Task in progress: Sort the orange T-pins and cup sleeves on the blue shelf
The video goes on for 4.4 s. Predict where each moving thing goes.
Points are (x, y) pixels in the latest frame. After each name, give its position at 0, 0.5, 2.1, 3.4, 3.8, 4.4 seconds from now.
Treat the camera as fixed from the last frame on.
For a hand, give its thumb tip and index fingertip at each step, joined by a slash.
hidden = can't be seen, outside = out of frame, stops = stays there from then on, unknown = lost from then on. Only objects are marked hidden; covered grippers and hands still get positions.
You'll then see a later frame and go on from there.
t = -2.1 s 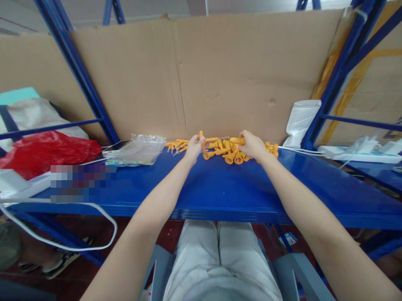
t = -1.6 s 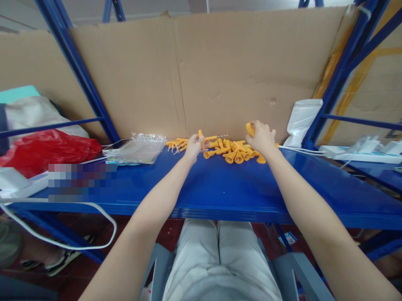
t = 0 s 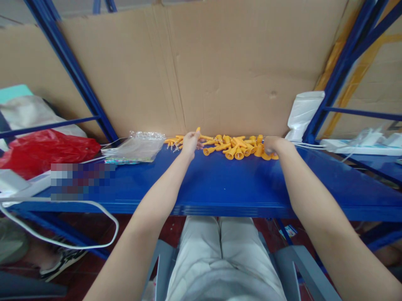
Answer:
orange T-pin with metal screw tip: (202, 136) (201, 135) (182, 134) (179, 137) stops
left hand: (202, 128)/(199, 134) (205, 131)/(202, 135) (184, 138)/(188, 139) (181, 144)/(183, 146) unknown
right hand: (268, 153)/(264, 152) (257, 136)/(254, 132) (225, 150)/(221, 141) (227, 154)/(224, 152) (228, 155)/(228, 153) (236, 155)/(227, 152)

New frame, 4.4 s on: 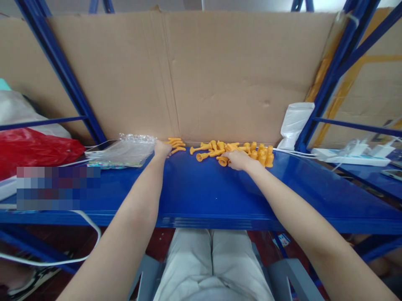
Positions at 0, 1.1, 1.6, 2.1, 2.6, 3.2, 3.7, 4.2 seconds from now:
orange T-pin with metal screw tip: hidden (217, 144) (208, 144) (208, 142) stops
orange cup sleeve: (224, 161) (233, 138) (228, 139) (225, 144) (224, 143) (228, 146) stops
left hand: (171, 146)/(160, 142) (213, 151)/(213, 143) (213, 149)/(210, 145) (210, 142)/(207, 145) (209, 134)/(207, 143) (214, 140)/(211, 146) unknown
right hand: (230, 162)/(221, 159) (223, 138)/(222, 136) (221, 139)/(223, 141) (225, 138)/(231, 145) (223, 133)/(233, 143) (231, 138)/(233, 144) (235, 136)/(233, 142) (228, 138)/(230, 144)

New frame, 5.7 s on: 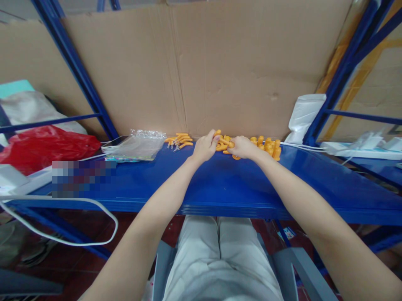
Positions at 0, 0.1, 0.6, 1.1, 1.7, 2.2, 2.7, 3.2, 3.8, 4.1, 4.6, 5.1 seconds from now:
orange T-pin with metal screw tip: (218, 135) (218, 134) (218, 140) (217, 148) (221, 144) (221, 141) (221, 139) (220, 140) (219, 147) (218, 148) (220, 143) (220, 141)
left hand: (220, 134)/(217, 139) (220, 134)/(217, 139) (222, 134)/(220, 147) (221, 138)/(220, 149) (222, 147)/(221, 149) (224, 141)/(220, 145) (225, 140)/(219, 141) (223, 140)/(218, 141) (221, 140)/(218, 144) (222, 139)/(219, 145) (221, 145)/(218, 146) (221, 142)/(220, 143)
right hand: (230, 149)/(228, 149) (229, 148)/(229, 148) (232, 147)/(234, 146) (232, 149)/(233, 147) (238, 146)/(238, 146) (234, 144)/(236, 144) (233, 145)/(235, 146) (232, 147)/(234, 146) (232, 147)/(234, 148) (233, 145)/(233, 146) (231, 148)/(234, 147) (233, 149)/(232, 148)

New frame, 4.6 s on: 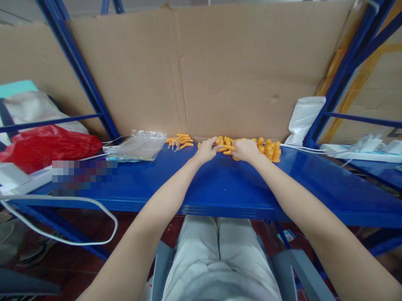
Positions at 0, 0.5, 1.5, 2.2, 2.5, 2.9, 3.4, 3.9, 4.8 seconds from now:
orange T-pin with metal screw tip: (220, 144) (221, 141) (221, 142) (220, 139) (218, 140) (215, 141) (208, 138) stops
orange cup sleeve: (232, 148) (233, 146) (233, 147) (231, 147) (231, 147) (230, 147) (226, 140) (227, 141) (245, 137)
left hand: (221, 146)/(218, 147) (221, 143)/(220, 144) (224, 142)/(220, 145) (222, 139)/(220, 142) (221, 137)/(220, 144) (218, 137)/(217, 143) (209, 134)/(211, 139) (205, 136)/(208, 141) (206, 136)/(207, 140)
right hand: (232, 149)/(234, 148) (233, 150)/(233, 149) (233, 150)/(233, 149) (230, 150)/(230, 148) (231, 149)/(232, 147) (227, 149)/(231, 144) (229, 138)/(229, 140) (226, 144)/(227, 140) (244, 143)/(247, 142)

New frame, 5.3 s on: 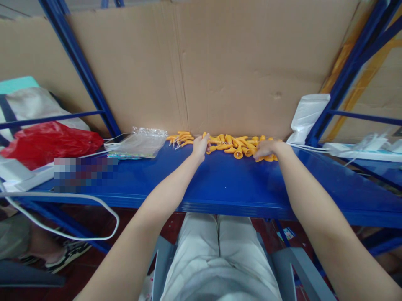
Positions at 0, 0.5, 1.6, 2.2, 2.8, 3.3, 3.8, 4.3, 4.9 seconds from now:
orange T-pin with metal screw tip: (209, 138) (208, 138) (216, 148) (218, 151) (213, 144) (188, 140) (189, 140) (191, 140) (194, 140)
left hand: (209, 133)/(209, 138) (210, 133)/(209, 138) (218, 133)/(215, 142) (224, 141)/(224, 148) (214, 140)/(216, 147) (189, 141)/(193, 147) (189, 142)/(194, 143) (193, 145)/(196, 141) (195, 145)/(197, 141)
right hand: (255, 159)/(258, 158) (255, 161)/(261, 157) (219, 157)/(212, 152) (227, 147)/(222, 141) (227, 150)/(221, 135) (228, 153)/(223, 143) (228, 153)/(224, 145) (228, 153)/(224, 147) (237, 155)/(234, 151)

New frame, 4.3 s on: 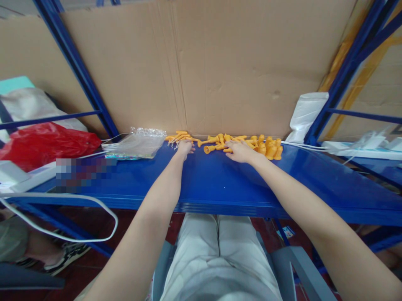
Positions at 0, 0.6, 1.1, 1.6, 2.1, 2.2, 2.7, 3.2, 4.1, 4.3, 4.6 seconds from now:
orange T-pin with metal screw tip: hidden hidden hidden (229, 139) (215, 137) (212, 136) (215, 133) (216, 141) (209, 132) stops
orange cup sleeve: hidden hidden hidden (239, 139) (230, 137) (225, 138) (232, 137) (232, 146) (227, 136) (227, 134) (228, 133)
left hand: (192, 144)/(194, 140) (194, 145)/(196, 141) (191, 145)/(195, 144) (208, 148)/(210, 147) (213, 145)/(215, 146) (209, 136)/(213, 140) (212, 137)/(215, 134) (219, 146)/(219, 141) (210, 131)/(210, 135) stops
right hand: (227, 152)/(223, 147) (236, 154)/(232, 150) (236, 154)/(232, 153) (237, 141)/(234, 140) (228, 138)/(224, 138) (225, 140)/(221, 139) (230, 141)/(224, 136) (226, 150)/(228, 150) (229, 133)/(231, 138) (228, 133)/(231, 137) (227, 134)/(228, 134)

